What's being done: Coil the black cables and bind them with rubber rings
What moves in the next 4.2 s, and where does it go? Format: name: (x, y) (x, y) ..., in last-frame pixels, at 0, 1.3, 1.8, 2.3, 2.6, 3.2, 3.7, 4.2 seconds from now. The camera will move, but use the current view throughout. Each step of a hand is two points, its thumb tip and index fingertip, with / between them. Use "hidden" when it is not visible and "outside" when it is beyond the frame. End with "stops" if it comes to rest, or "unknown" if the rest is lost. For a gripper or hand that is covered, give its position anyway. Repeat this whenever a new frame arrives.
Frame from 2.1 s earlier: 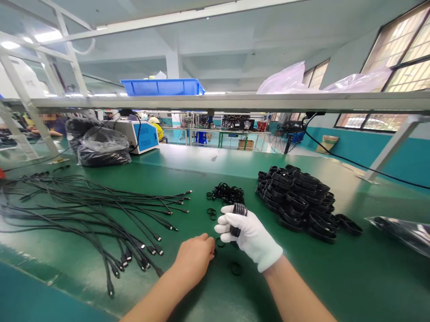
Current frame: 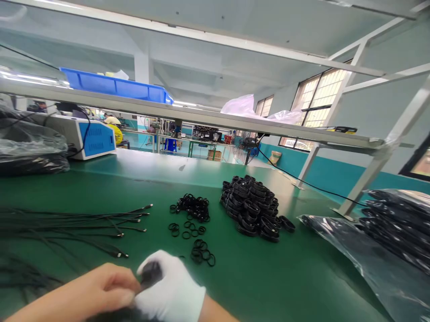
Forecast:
black cable: (151, 274) (163, 276) (143, 282) (143, 282) (145, 283) (142, 290) (146, 279) (145, 284)
right hand: (135, 316)/(145, 268) (157, 308)/(141, 271) (153, 261)/(139, 272) (135, 301)/(136, 273) (131, 312)/(137, 283) outside/(127, 291) (135, 308)/(134, 280) (138, 307)/(133, 286)

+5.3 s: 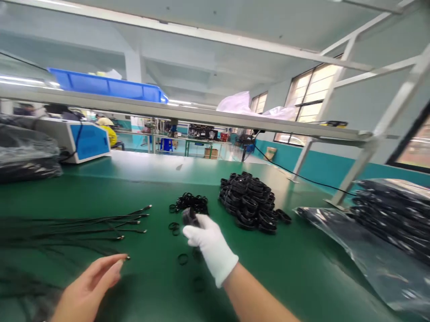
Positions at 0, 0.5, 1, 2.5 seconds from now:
black cable: (190, 219) (267, 214) hidden hidden
right hand: (187, 231)/(190, 220) (267, 208)/(269, 207) (270, 190)/(271, 186) (145, 279)/(141, 267)

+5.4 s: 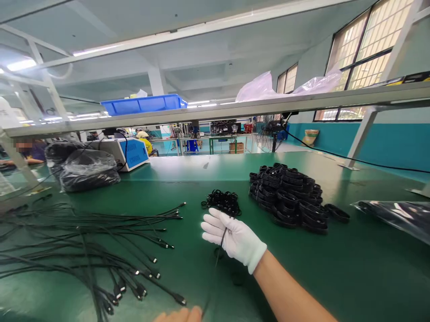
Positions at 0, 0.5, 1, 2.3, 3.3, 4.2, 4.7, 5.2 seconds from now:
black cable: (219, 252) (200, 278) (205, 256) (195, 287) (188, 293) (198, 278) (206, 297) (206, 306)
right hand: (219, 214)/(209, 212) (198, 292)/(168, 291) (199, 250)/(189, 248) (193, 282)/(187, 282) (175, 305)/(164, 318) (198, 299)/(188, 316) (196, 313)/outside unknown

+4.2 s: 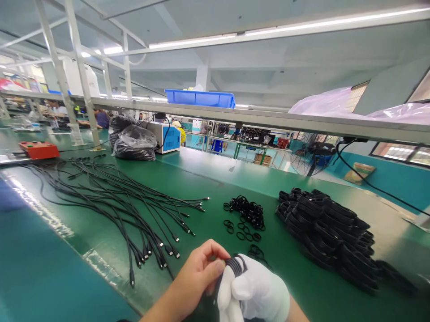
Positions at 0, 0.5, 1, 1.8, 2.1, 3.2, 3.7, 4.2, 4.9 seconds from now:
black cable: (232, 269) (236, 290) (238, 298) (221, 289) (219, 281) (216, 275) (217, 280) (226, 273) (258, 235)
black rubber ring: (238, 257) (238, 257) (238, 257) (238, 257) (238, 257) (238, 257) (238, 257) (238, 257) (230, 246)
left hand: (230, 264)/(226, 261) (224, 287)/(225, 290) (224, 289)/(242, 280) (211, 273)/(229, 282) (211, 266)/(224, 274) (207, 267)/(211, 264) (203, 269)/(219, 270) (208, 251)/(215, 246) (234, 246)/(229, 253)
right hand: (233, 288)/(218, 298) (227, 300)/(216, 304) unknown

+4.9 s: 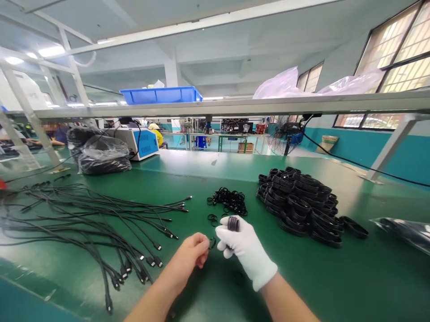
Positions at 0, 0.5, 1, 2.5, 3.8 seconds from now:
black cable: (233, 226) (209, 245) (210, 247) (212, 258) (199, 260)
black rubber ring: (212, 242) (205, 250) (198, 259) (205, 271) hidden
right hand: (218, 231)/(222, 223) (206, 255)/(207, 246) (192, 269)/(196, 238) (206, 298)/(201, 258) (187, 281)/(190, 257)

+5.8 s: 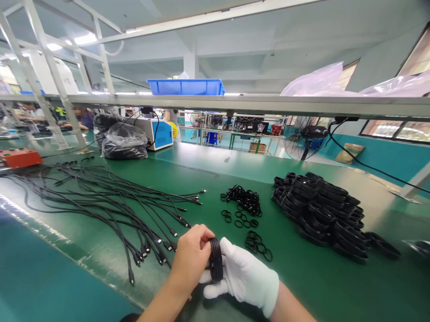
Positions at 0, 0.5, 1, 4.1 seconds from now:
right hand: (220, 244)/(202, 254) (210, 269)/(203, 250) (211, 267)/(201, 247) (384, 192)/(393, 188)

